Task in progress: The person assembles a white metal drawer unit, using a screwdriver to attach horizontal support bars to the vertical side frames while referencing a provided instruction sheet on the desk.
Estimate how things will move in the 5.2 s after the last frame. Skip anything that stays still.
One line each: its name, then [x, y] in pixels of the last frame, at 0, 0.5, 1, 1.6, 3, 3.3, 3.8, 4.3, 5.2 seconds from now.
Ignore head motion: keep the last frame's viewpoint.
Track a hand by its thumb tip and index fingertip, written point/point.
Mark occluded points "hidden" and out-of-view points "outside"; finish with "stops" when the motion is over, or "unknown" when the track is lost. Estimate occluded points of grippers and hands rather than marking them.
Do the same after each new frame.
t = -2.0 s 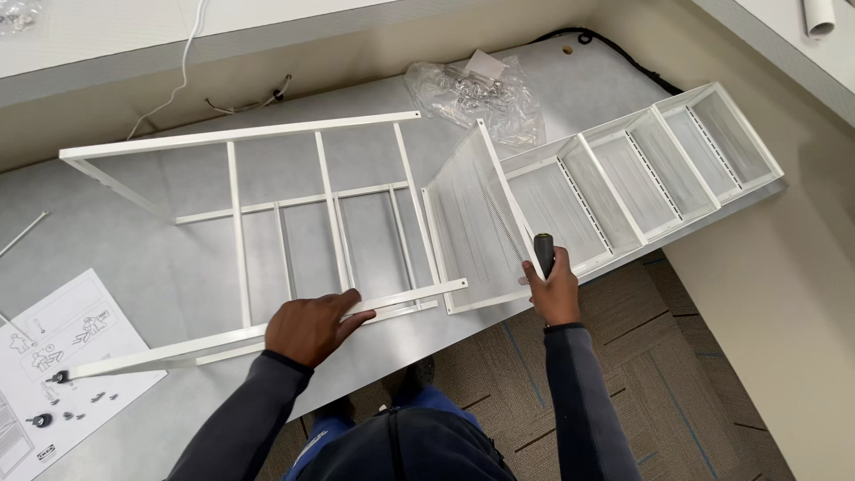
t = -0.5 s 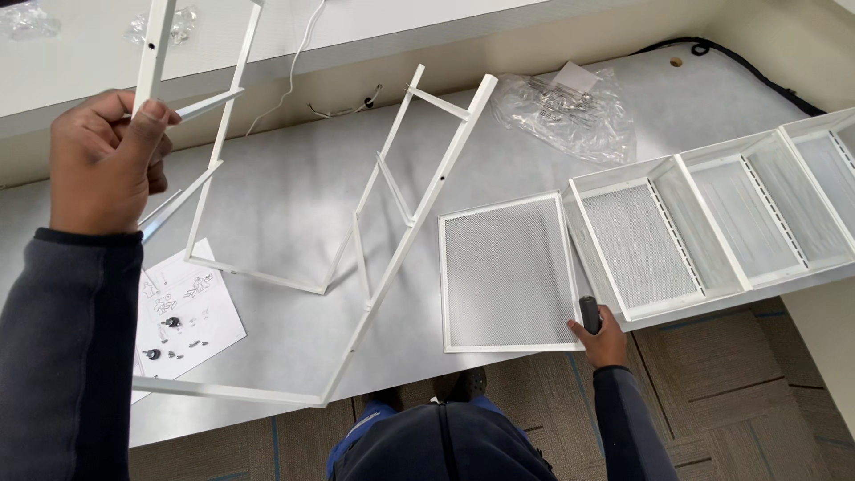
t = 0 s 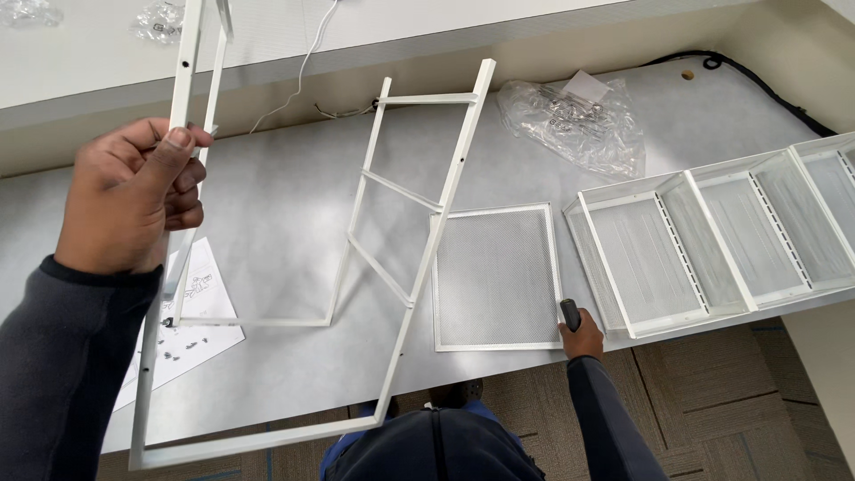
white metal drawer unit frame: [294, 240] [297, 225] [303, 241] [306, 256] [299, 242] [304, 246] [310, 244] [310, 241] [299, 243]
black and yellow-green screwdriver: [570, 314] [538, 302] [470, 331] [466, 316] [283, 444] [270, 454] [260, 448] [247, 445] [261, 428]
left hand: [189, 128]/[201, 149] [183, 108]/[198, 120] [194, 128]/[205, 124] [240, 184]/[237, 171] [241, 395]/[275, 378] [249, 390]/[265, 369] [227, 363]/[265, 352] [237, 360]/[261, 364] [232, 471]/[266, 473]
right hand: [558, 323]/[567, 318] [520, 307]/[525, 304] [439, 333]/[450, 340] [438, 316]/[444, 322] [273, 470]/[282, 437] [260, 471]/[260, 462] [271, 454]/[238, 465] [230, 472]/[245, 457] [238, 374]/[221, 336]

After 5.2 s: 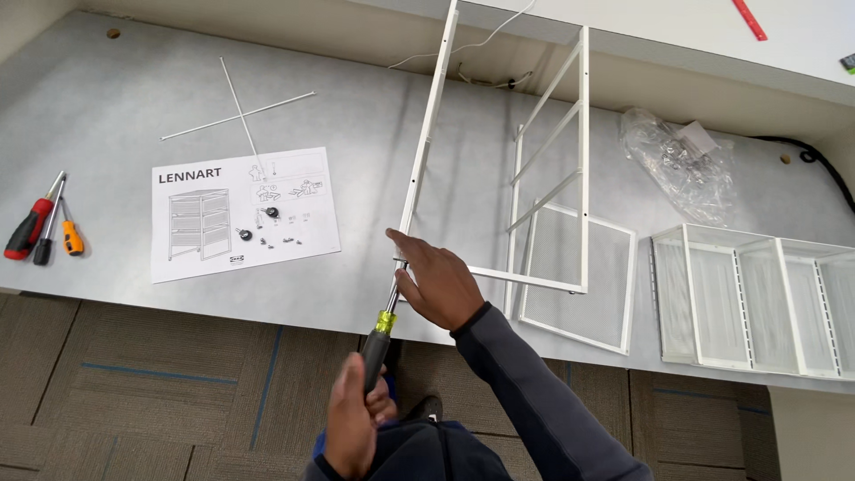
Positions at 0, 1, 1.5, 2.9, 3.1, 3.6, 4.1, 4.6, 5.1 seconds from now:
left hand: [355, 354]/[375, 368] [370, 342]/[391, 362] [370, 340]/[372, 346] [357, 341]/[379, 346] [379, 348]/[378, 341] [359, 342]/[362, 340] [362, 337]/[368, 336] stops
right hand: [400, 269]/[395, 231] [412, 278]/[385, 233] [413, 272]/[387, 233] [412, 268]/[401, 267] [407, 267]/[400, 267] [400, 262]/[394, 260] stops

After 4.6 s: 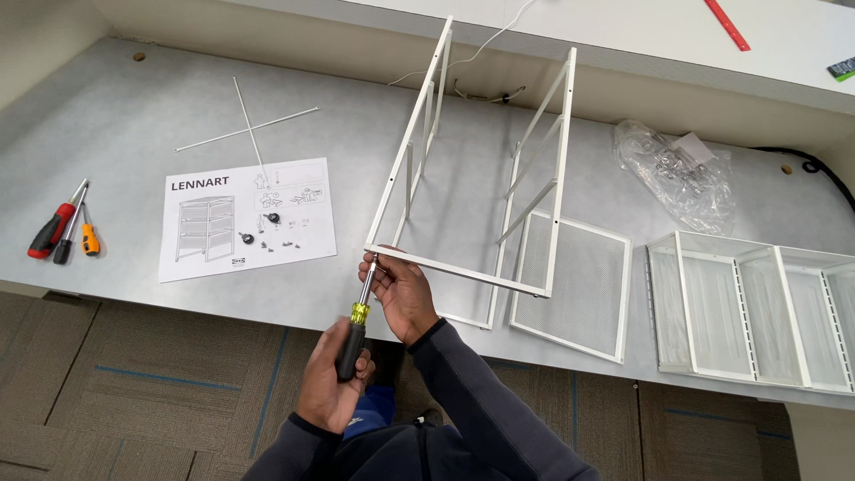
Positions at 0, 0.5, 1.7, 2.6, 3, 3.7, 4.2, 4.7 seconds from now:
black and yellow-green screwdriver: [358, 318] [357, 317] [339, 335] [230, 343] [273, 322] [340, 328] [348, 263] [381, 267]
left hand: [346, 328]/[351, 327] [343, 327]/[348, 325] [319, 337]/[332, 333] [209, 348]/[228, 347] [264, 330]/[280, 318] [353, 311]/[359, 315] [395, 284]/[384, 284] [367, 275]/[369, 276]
right hand: [380, 259]/[375, 254] [379, 258]/[375, 252] [370, 276]/[372, 269] [316, 255]/[319, 251] [289, 311]/[288, 315] [333, 330]/[335, 334] [358, 242]/[370, 261] [377, 247]/[382, 263]

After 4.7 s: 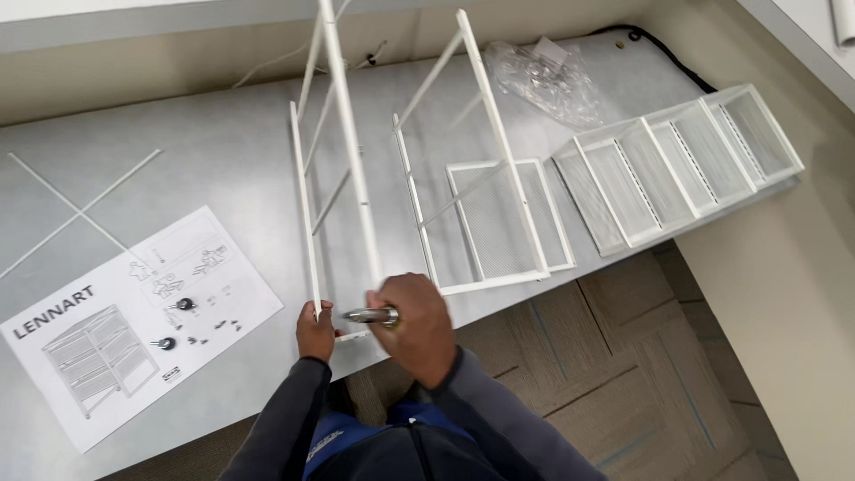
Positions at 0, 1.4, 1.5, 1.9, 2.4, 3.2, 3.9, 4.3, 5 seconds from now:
white metal drawer unit frame: [401, 180] [368, 193] [368, 192] [365, 196] [361, 205] [359, 209] [359, 206] [359, 203] [361, 196]
black and yellow-green screwdriver: [379, 315] [523, 283] [473, 318] [366, 412] [357, 428] [353, 424] [351, 414] [339, 415] [318, 400]
left hand: [326, 307]/[328, 307] [297, 310]/[319, 306] [290, 327]/[309, 316] [311, 358]/[324, 338] [315, 358]/[336, 341] [313, 358]/[334, 340] [319, 358]/[338, 339] [315, 361]/[327, 333] [342, 441]/[325, 436]
right hand: [364, 298]/[377, 310] [503, 267]/[508, 265] [463, 299]/[462, 308] [352, 403]/[351, 417] [343, 404]/[337, 418] [344, 399]/[333, 413] [346, 383]/[343, 413] [334, 389]/[328, 411] [310, 373]/[300, 380]

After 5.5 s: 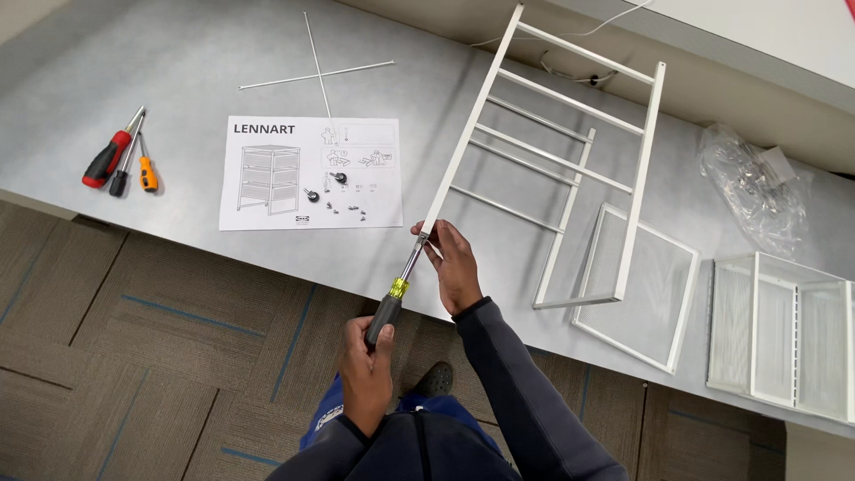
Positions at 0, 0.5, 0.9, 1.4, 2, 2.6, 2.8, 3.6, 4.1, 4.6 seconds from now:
left hand: [386, 330]/[380, 326] [381, 310]/[378, 315] [386, 310]/[368, 306] [381, 291]/[390, 304] [399, 293]/[394, 300] [382, 289]/[393, 294] [399, 296]/[379, 289] [391, 291]/[377, 284] [386, 294]/[381, 291] [389, 292]/[386, 294]

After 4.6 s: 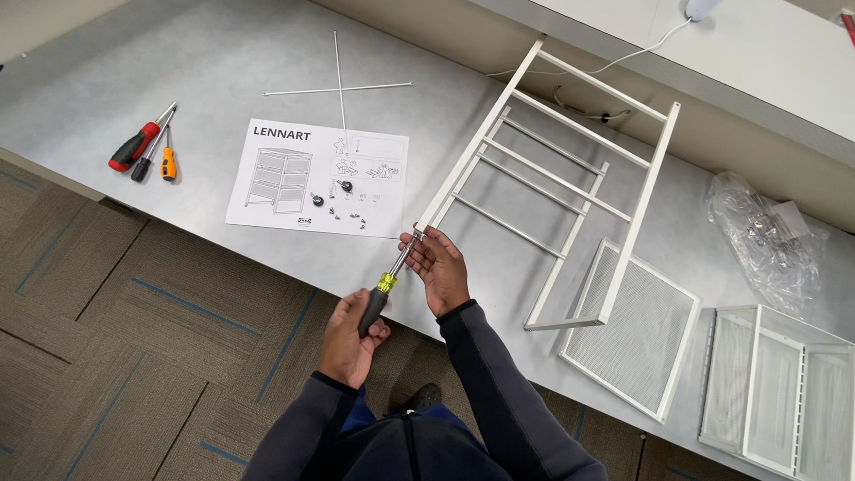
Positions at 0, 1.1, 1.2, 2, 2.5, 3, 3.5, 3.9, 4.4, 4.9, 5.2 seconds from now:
black and yellow-green screwdriver: [385, 286] [382, 280] [384, 280] [307, 296] [307, 286] [425, 270] [446, 206] [460, 207] [527, 274] [597, 345] [598, 347]
left hand: [370, 292]/[369, 295] [367, 286]/[372, 286] [361, 285]/[370, 288] [289, 300]/[295, 302] [290, 299]/[296, 292] [369, 244]/[377, 236] [431, 227]/[452, 226] [431, 216]/[460, 217] [445, 212]/[440, 232] [437, 208]/[434, 227] [429, 211]/[425, 231]
right hand: [425, 239]/[418, 226] [421, 237]/[427, 228] [421, 237]/[429, 228] [372, 254]/[376, 253] [355, 252]/[354, 255] [422, 248]/[417, 256] [445, 165]/[440, 188] [458, 177]/[441, 193] [564, 232]/[545, 242] [608, 310]/[601, 309] [615, 314]/[600, 310]

